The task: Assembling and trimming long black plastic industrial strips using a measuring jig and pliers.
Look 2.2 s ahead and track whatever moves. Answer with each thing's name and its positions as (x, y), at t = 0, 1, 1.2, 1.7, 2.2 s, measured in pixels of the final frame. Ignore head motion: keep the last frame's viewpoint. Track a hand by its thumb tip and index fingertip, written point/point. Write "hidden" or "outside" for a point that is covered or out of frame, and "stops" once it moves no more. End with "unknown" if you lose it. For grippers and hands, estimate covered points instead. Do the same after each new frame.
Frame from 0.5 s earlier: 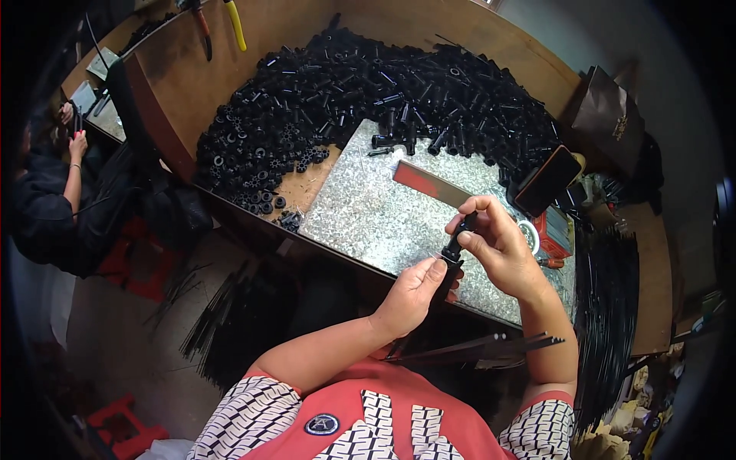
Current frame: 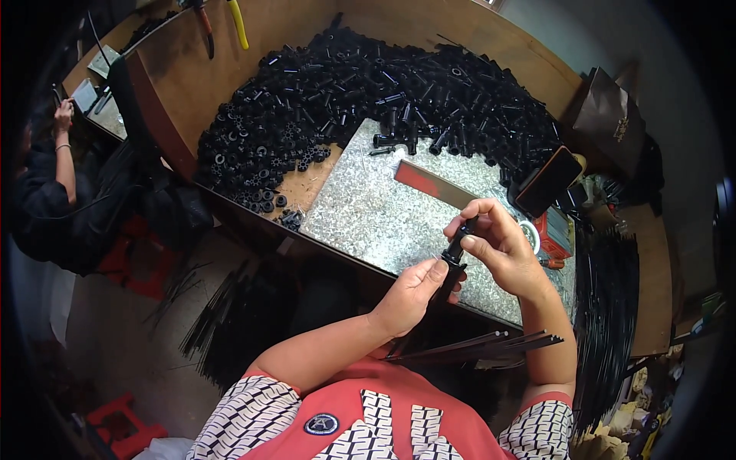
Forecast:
black umbrella rib bundle with plastic runner: (450, 276) (432, 277) (428, 275) (411, 274) (406, 275)
left hand: (444, 259)/(463, 275) (427, 254)/(447, 258) (422, 250)/(442, 254) (405, 249)/(423, 245) (398, 251)/(422, 244)
right hand: (462, 242)/(464, 216) (441, 268)/(447, 257) (435, 264)/(445, 256) (417, 276)/(413, 291) (415, 275)/(403, 286)

